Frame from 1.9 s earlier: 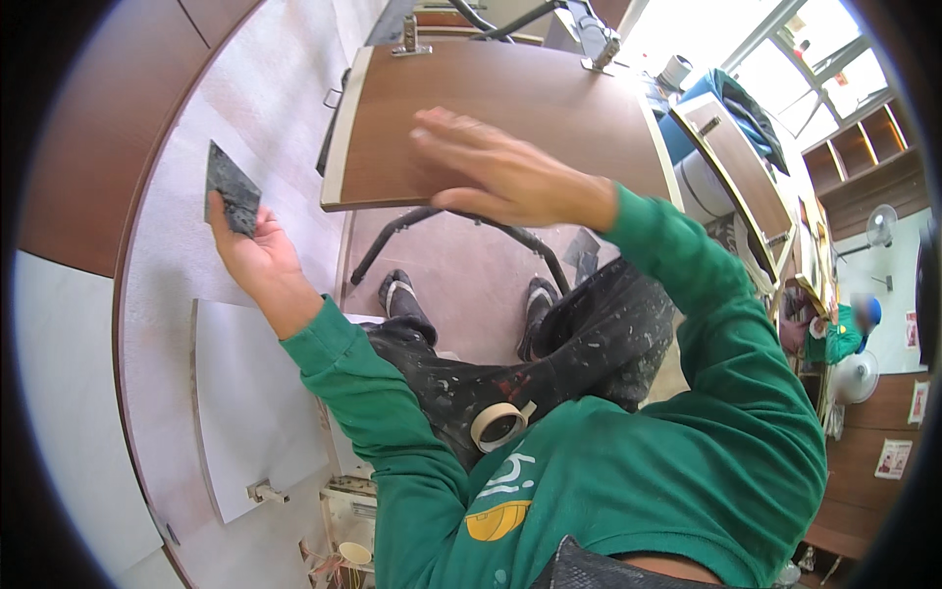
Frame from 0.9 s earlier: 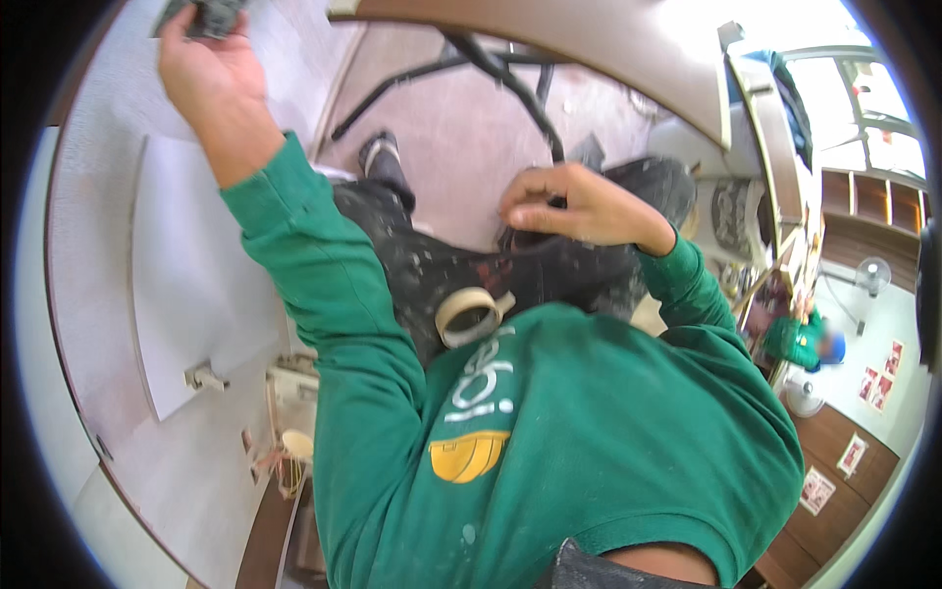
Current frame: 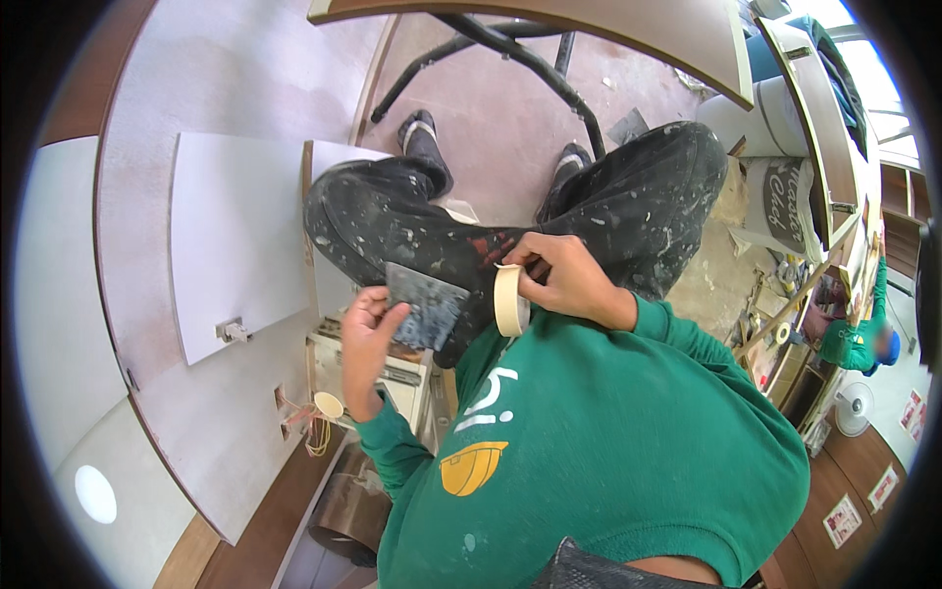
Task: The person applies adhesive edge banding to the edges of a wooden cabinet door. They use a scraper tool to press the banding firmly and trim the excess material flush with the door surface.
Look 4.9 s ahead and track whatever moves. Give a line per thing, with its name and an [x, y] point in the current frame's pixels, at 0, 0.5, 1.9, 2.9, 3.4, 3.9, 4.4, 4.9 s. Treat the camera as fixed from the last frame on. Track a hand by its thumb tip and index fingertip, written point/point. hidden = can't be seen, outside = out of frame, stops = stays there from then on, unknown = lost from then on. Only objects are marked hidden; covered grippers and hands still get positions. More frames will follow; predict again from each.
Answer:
gray metal scraper blade: [424, 306] [440, 295] stops
roll of cream tape: [511, 300] [573, 181] hidden hidden hidden hidden hidden hidden
left hand: [407, 303]/[396, 290] [401, 281]/[375, 262] outside [307, 12]/[307, 24] stops
right hand: [522, 273]/[517, 264] [584, 150]/[584, 136] outside outside outside outside stops

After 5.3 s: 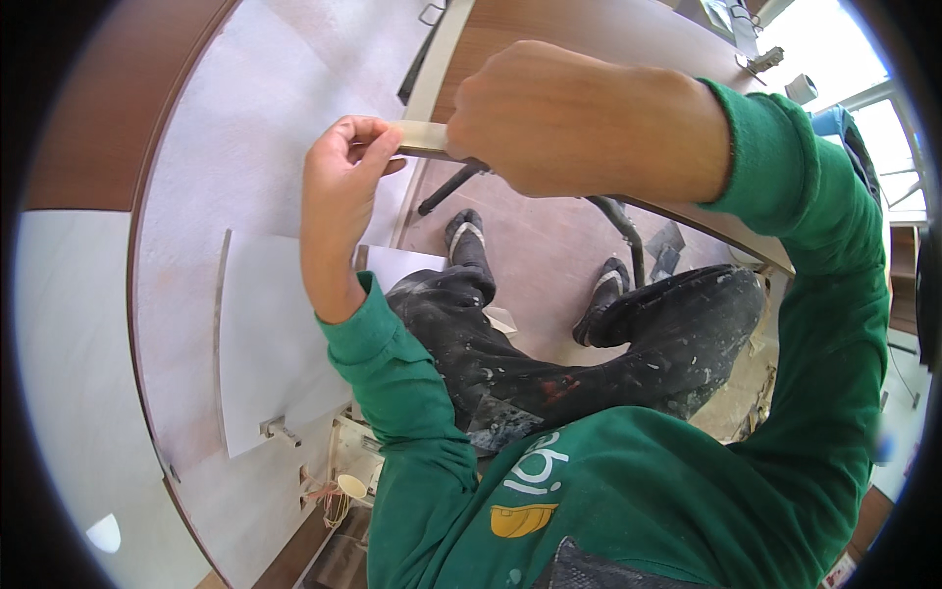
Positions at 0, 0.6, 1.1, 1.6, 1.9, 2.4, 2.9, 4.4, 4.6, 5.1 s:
roll of cream tape: hidden hidden [523, 106] [605, 152] hidden hidden hidden [622, 135] [704, 159] [750, 209]
left hand: [396, 124]/[385, 117] [428, 120]/[388, 104] [442, 120]/[382, 106] [434, 121]/[373, 105] [434, 121]/[372, 104] [436, 123]/[369, 107] [436, 123]/[366, 108] [520, 184]/[519, 122] [504, 179]/[508, 122] [500, 179]/[503, 122]
right hand: [507, 145]/[509, 141] [507, 136]/[494, 127] [527, 101]/[478, 75] [623, 171]/[608, 162] [617, 176]/[613, 165] [649, 177]/[653, 175] [631, 175]/[631, 174] [634, 139]/[606, 103] [684, 160]/[648, 98] [757, 224]/[725, 191]

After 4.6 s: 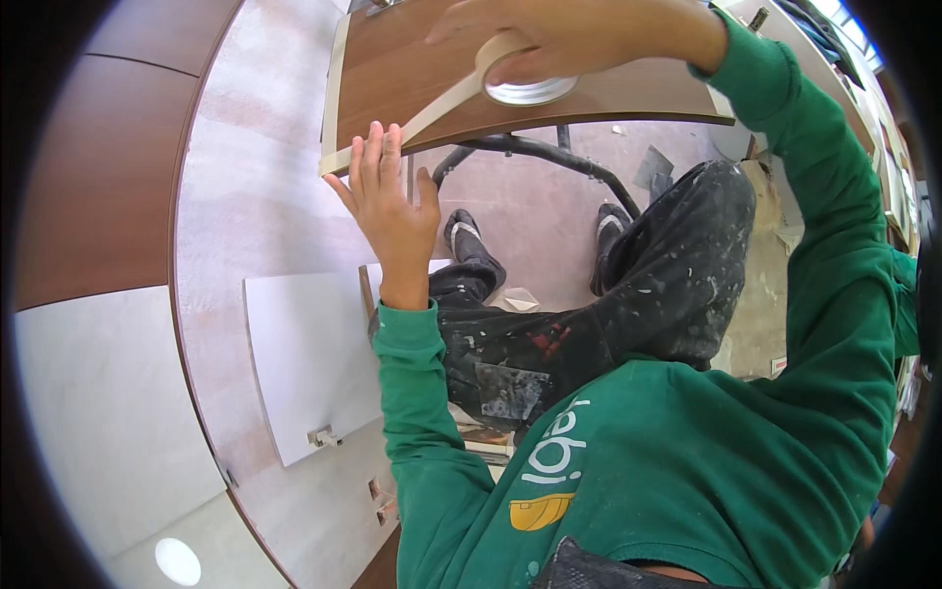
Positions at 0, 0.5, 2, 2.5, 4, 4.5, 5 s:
roll of cream tape: [525, 69] [615, 85] hidden hidden [676, 75] hidden hidden
left hand: [421, 174]/[396, 130] [417, 175]/[392, 132] [424, 179]/[380, 146] [424, 178]/[378, 143] [526, 155]/[521, 105] [523, 152]/[521, 109] [523, 149]/[520, 115]
right hand: [498, 83]/[449, 56] [628, 94]/[581, 83] [641, 124]/[619, 114] [633, 124]/[610, 107] [663, 75]/[625, 61] [717, 119]/[692, 110] [729, 126]/[734, 124]

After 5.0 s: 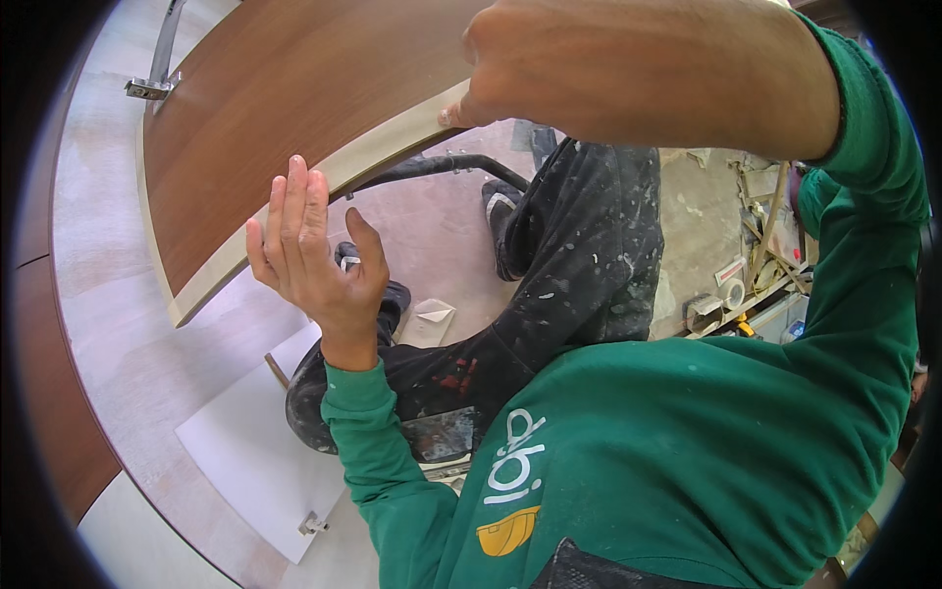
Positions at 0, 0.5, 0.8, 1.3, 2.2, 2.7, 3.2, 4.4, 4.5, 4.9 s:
roll of cream tape: hidden hidden hidden hidden [651, 10] [645, 50] [638, 59] [647, 57] stops
left hand: [346, 205]/[322, 173] [347, 204]/[323, 173] [348, 205]/[325, 174] [353, 210]/[324, 176] [436, 170]/[429, 101] [436, 174]/[422, 116] [435, 177]/[412, 123] stops
right hand: [604, 100]/[613, 94] [598, 106]/[620, 97] [602, 106]/[633, 96] [611, 103]/[645, 83] [653, 23]/[663, 17] [631, 63]/[643, 45] [619, 79]/[629, 49] [641, 69]/[667, 67] stops

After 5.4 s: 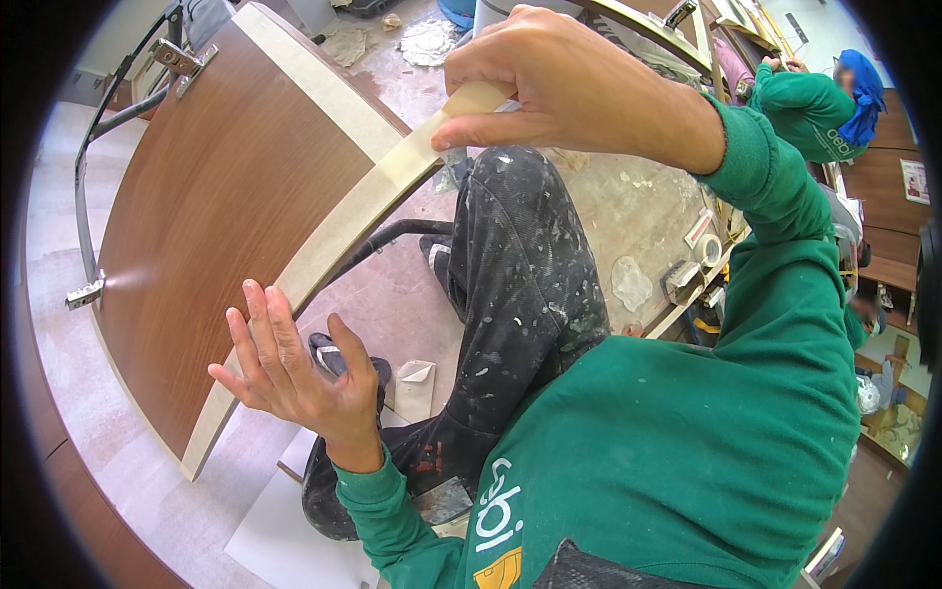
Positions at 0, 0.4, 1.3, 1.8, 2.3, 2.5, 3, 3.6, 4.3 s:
gray metal scraper blade: [443, 502] [443, 502] [443, 502] [443, 502] [434, 498] [436, 513] [266, 544] [183, 466] [186, 471]
roll of cream tape: [480, 99] [481, 98] [487, 111] [412, 216] [412, 216] [412, 216] [412, 216] hidden hidden
left hand: [324, 312]/[280, 286] [325, 312]/[280, 285] [420, 262]/[317, 211] [252, 491]/[233, 491] [350, 524]/[319, 519] [395, 527]/[349, 524] [252, 525]/[246, 503] [173, 455]/[189, 432] [183, 452]/[192, 441]
right hand: [459, 139]/[503, 102] [451, 152]/[452, 88] [459, 114]/[469, 101] [462, 113]/[433, 71] [455, 479]/[431, 469] [452, 491]/[439, 484] [315, 508]/[258, 530] [183, 401]/[180, 451] [190, 414]/[187, 456]

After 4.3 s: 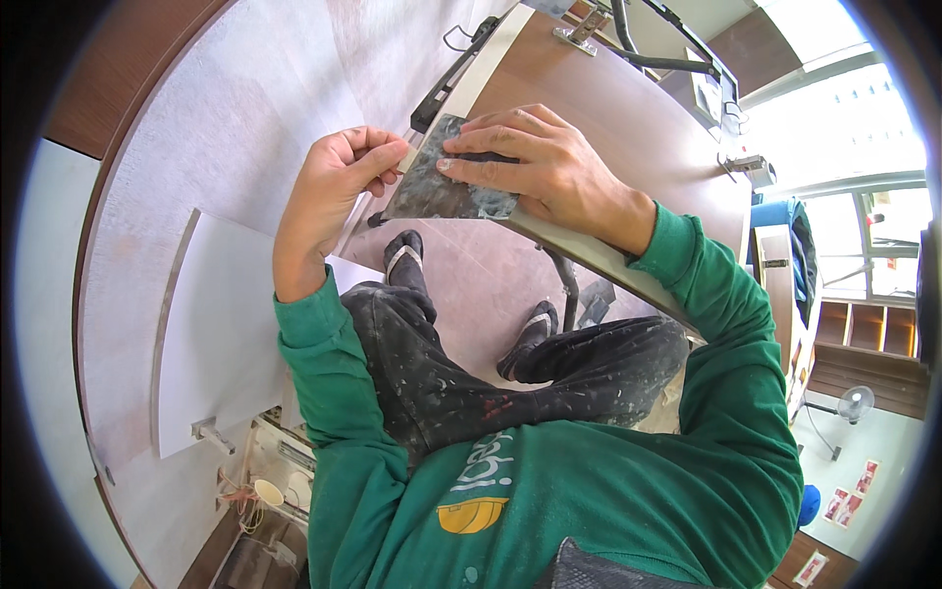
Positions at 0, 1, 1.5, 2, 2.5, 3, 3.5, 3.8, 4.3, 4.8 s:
left hand: [403, 143]/[403, 153] [402, 144]/[403, 153] [403, 147]/[404, 154] [412, 152]/[408, 153] [413, 156]/[409, 151] [412, 158]/[405, 157] [404, 159]/[395, 137] [398, 164]/[373, 107] [401, 165]/[368, 98] [398, 169]/[365, 100]
right hand: [504, 178]/[449, 169] [498, 178]/[445, 169] [498, 175]/[447, 167] [497, 176]/[448, 167] [500, 182]/[453, 170] [500, 185]/[448, 169] [488, 184]/[446, 171] stops

